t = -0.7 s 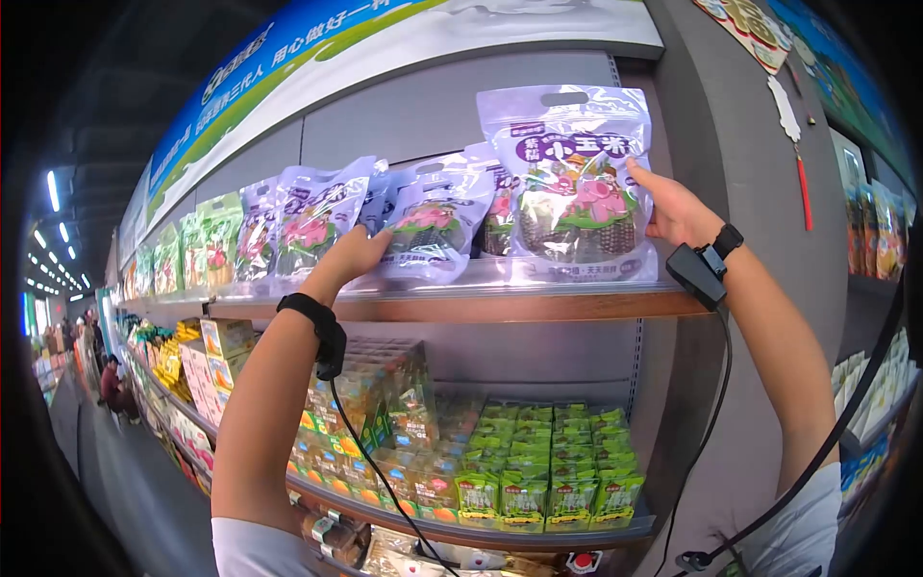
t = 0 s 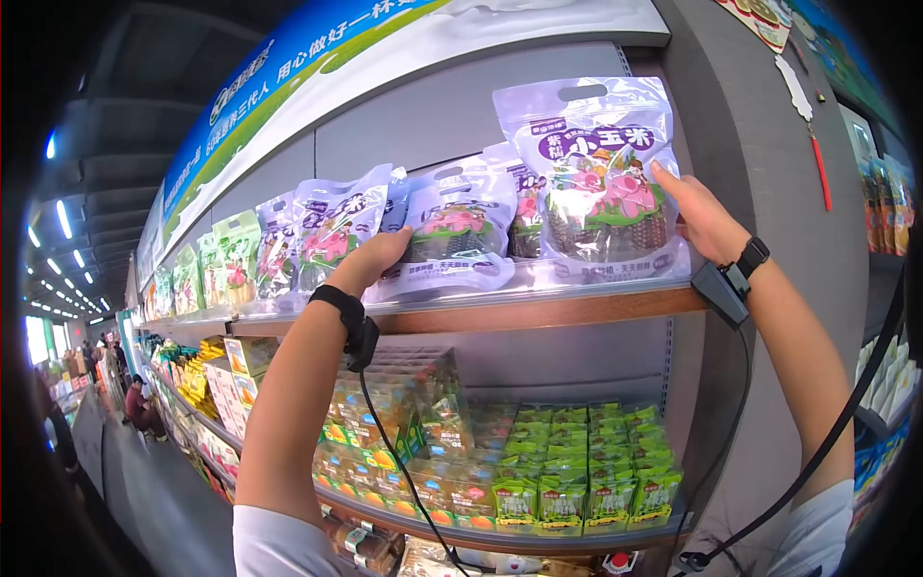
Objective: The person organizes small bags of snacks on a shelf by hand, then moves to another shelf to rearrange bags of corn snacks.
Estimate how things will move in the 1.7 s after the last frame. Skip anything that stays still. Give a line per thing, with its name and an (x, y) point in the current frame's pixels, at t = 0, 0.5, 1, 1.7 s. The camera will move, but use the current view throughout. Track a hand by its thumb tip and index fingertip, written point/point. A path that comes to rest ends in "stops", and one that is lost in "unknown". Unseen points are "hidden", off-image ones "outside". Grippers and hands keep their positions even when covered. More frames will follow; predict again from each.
purple bag of corn snacks: (456, 228) (454, 228) (455, 220) (448, 209)
left hand: (410, 227)/(401, 250) (410, 221)/(415, 238) (396, 209)/(409, 227) (373, 203)/(392, 227)

